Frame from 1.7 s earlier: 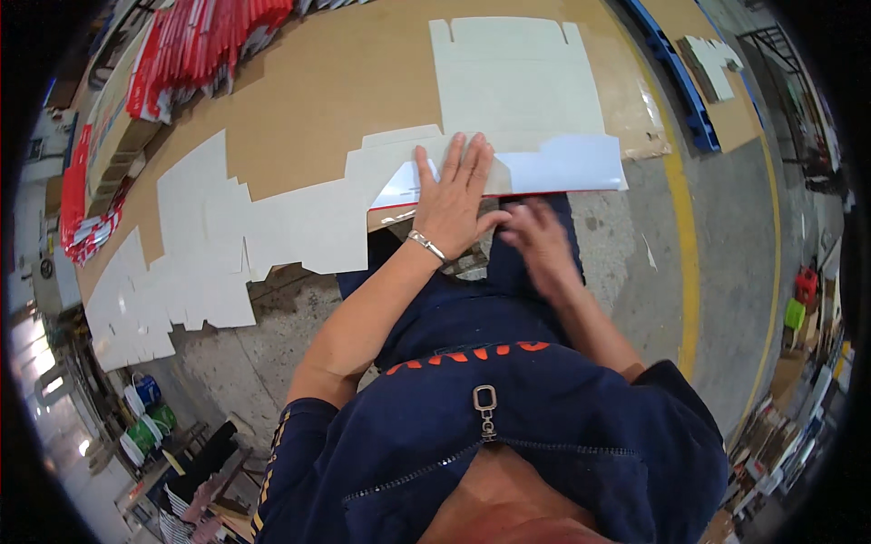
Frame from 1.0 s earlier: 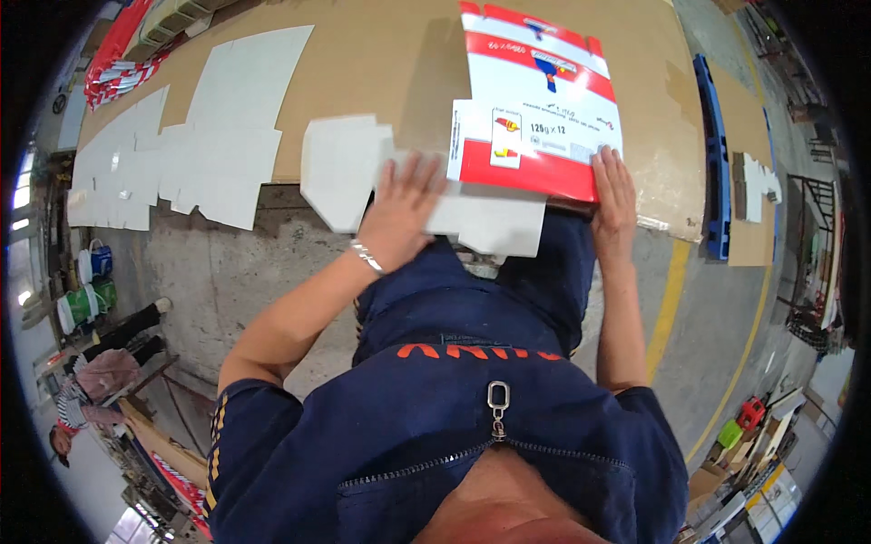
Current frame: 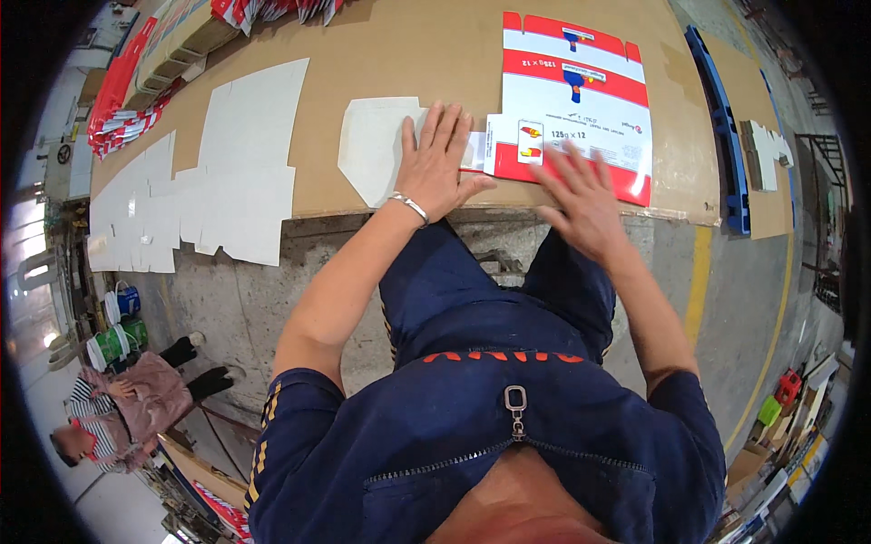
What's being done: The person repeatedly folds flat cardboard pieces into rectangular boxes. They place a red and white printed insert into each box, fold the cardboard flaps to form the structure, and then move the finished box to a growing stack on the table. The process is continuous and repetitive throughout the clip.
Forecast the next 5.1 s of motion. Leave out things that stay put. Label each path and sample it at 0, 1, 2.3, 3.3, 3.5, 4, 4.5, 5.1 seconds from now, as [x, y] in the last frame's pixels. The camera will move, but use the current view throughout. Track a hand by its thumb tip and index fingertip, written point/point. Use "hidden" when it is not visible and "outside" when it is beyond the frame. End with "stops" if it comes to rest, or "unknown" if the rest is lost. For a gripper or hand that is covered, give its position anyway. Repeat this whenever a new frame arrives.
red and white cardboard box blank: [565, 116] [587, 125] [590, 129] [637, 33] outside outside stops
red and white cardboard box blank: [231, 184] [231, 184] [231, 184] [231, 184] [231, 184] [249, 139] [526, 142] [550, 133]
left hand: [484, 177]/[465, 117] [440, 155]/[444, 111] [494, 185]/[494, 140] [316, 238]/[269, 183] [295, 259]/[251, 215] [281, 209]/[281, 190] [393, 217]/[407, 193] [503, 188]/[508, 163]
right hand: [546, 209]/[534, 165] [569, 203]/[532, 168] [545, 212]/[534, 179] [705, 98]/[704, 89] outside [514, 124]/[521, 84] [628, 214]/[629, 204] [620, 199]/[653, 181]

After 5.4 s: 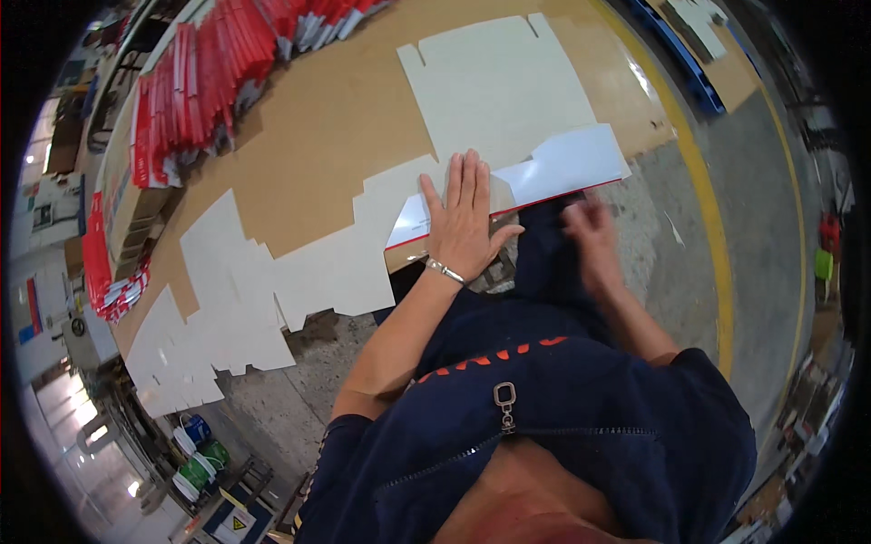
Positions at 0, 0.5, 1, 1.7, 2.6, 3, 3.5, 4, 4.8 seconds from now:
red and white cardboard box blank: [490, 143] [522, 130] [507, 99] [490, 127] [492, 120] [490, 126] [511, 133] [528, 6] outside
red and white cardboard box blank: [218, 299] [218, 299] [218, 299] [218, 299] [218, 299] [218, 299] [218, 299] [218, 299] [280, 267]
left hand: [497, 219]/[484, 164] [537, 266]/[513, 190] [380, 251]/[382, 236] [346, 282]/[304, 250] [428, 222]/[413, 181] [425, 223]/[414, 183] [439, 160]/[387, 134] [315, 313]/[252, 288] [344, 317]/[331, 304]
right hand: [565, 212]/[577, 194] [572, 166]/[561, 141] [588, 143]/[559, 110] [491, 243]/[463, 200] [511, 200]/[458, 189] [513, 217]/[470, 198] [512, 274]/[505, 256] [593, 1]/outside [394, 248]/[362, 244]

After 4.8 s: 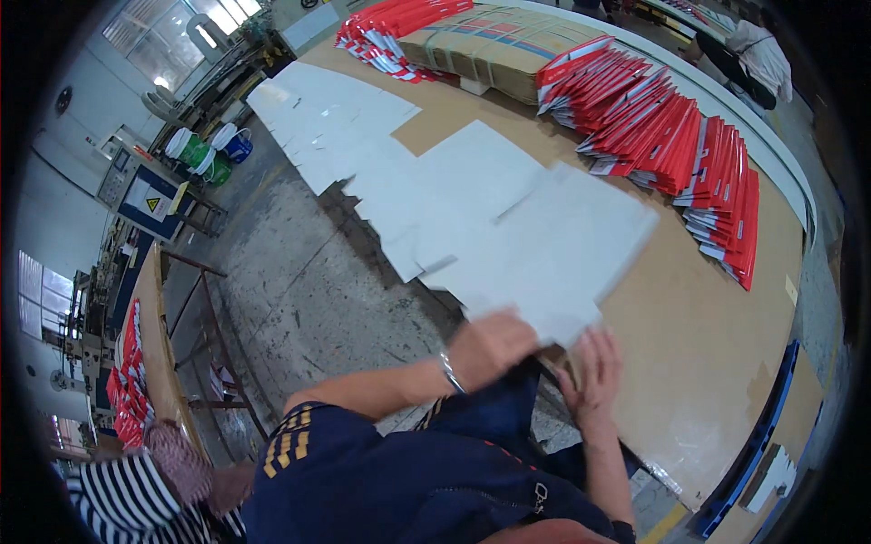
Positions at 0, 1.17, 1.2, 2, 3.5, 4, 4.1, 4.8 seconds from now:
red and white cardboard box blank: [524, 258] [690, 432] [692, 435] [674, 420] [685, 434] [694, 440] stops
left hand: [519, 349]/[531, 335] [641, 447]/[657, 429] [637, 448]/[658, 431] [574, 511]/[626, 469] [581, 351]/[552, 297] [597, 422]/[640, 410] [606, 434]/[643, 414] [620, 421]/[654, 378]
right hand: [580, 367]/[583, 343] [676, 512]/[703, 519] [674, 516]/[698, 525] [664, 499]/[686, 478] [610, 479]/[642, 449] [641, 478]/[649, 447] [638, 479]/[647, 449] [620, 486]/[638, 460]

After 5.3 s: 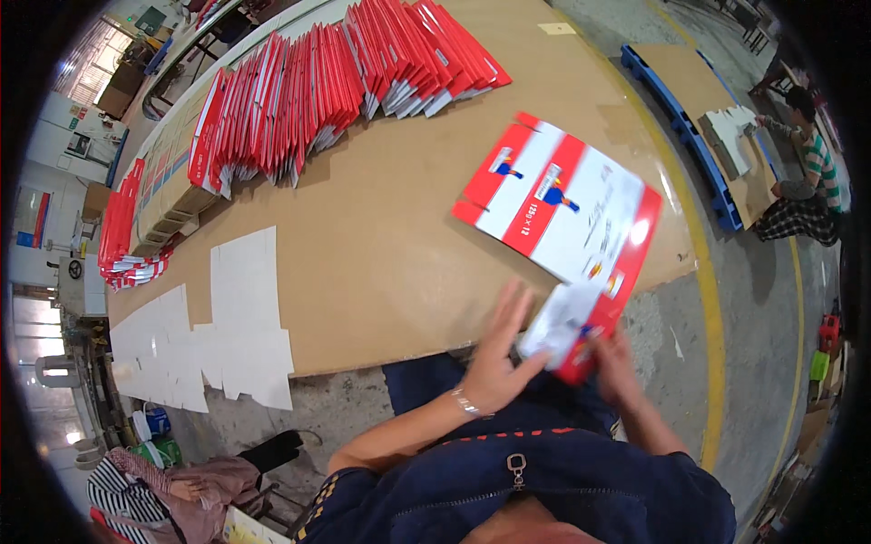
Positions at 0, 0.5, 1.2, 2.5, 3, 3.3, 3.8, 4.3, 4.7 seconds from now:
red and white cardboard box blank: [569, 224] [510, 48] [448, 56] stops
red and white cardboard box blank: [234, 333] [234, 333] [338, 300] [484, 268] [548, 272] [479, 244] [455, 247] [451, 257] [459, 261]
left hand: [535, 347]/[511, 282] [304, 394]/[258, 365] [367, 394]/[355, 374] [454, 334]/[455, 314] [506, 362]/[508, 306] [502, 374]/[499, 314] [369, 345]/[370, 329] [399, 351]/[370, 294] [327, 332]/[283, 304]
right hand: [598, 326]/[598, 310] [548, 63]/[547, 53] [395, 347]/[370, 343] [567, 321]/[605, 285] [536, 328]/[533, 324] [532, 308]/[520, 281] [553, 279]/[529, 250] [460, 335]/[440, 300] [457, 345]/[442, 308]

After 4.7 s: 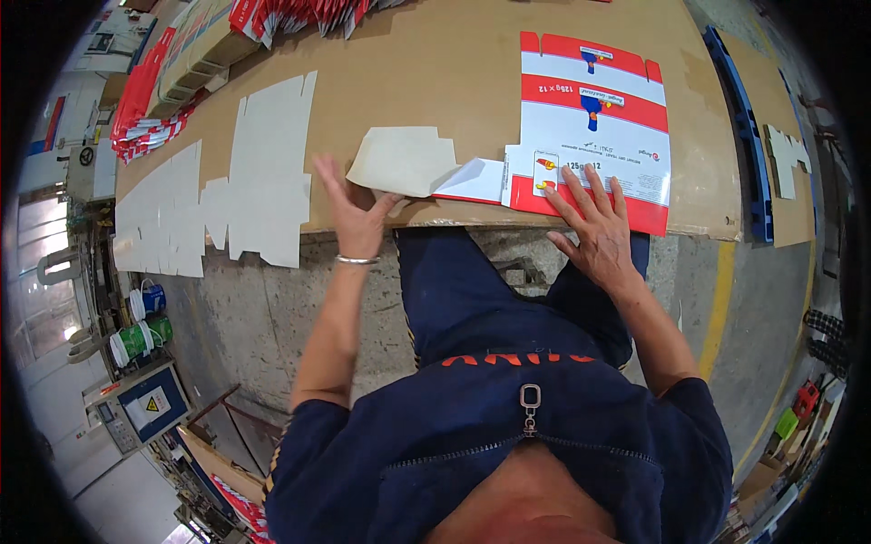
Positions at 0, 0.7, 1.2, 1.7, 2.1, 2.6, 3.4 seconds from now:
red and white cardboard box blank: [581, 143] [603, 142] [606, 134] [596, 134] [677, 114] outside outside
red and white cardboard box blank: [253, 190] [253, 190] [253, 190] [253, 190] [253, 190] [253, 190] [471, 153]
left hand: [396, 195]/[343, 156] [492, 206]/[497, 155] [498, 198]/[500, 153] [524, 132]/[484, 67] [486, 202]/[468, 137] [314, 269]/[273, 231] [429, 281]/[410, 211]
right hand: [552, 236]/[548, 190] [585, 213]/[548, 180] [580, 229]/[549, 193] [572, 256]/[565, 230] [707, 228]/[706, 216] outside [558, 223]/[542, 219]

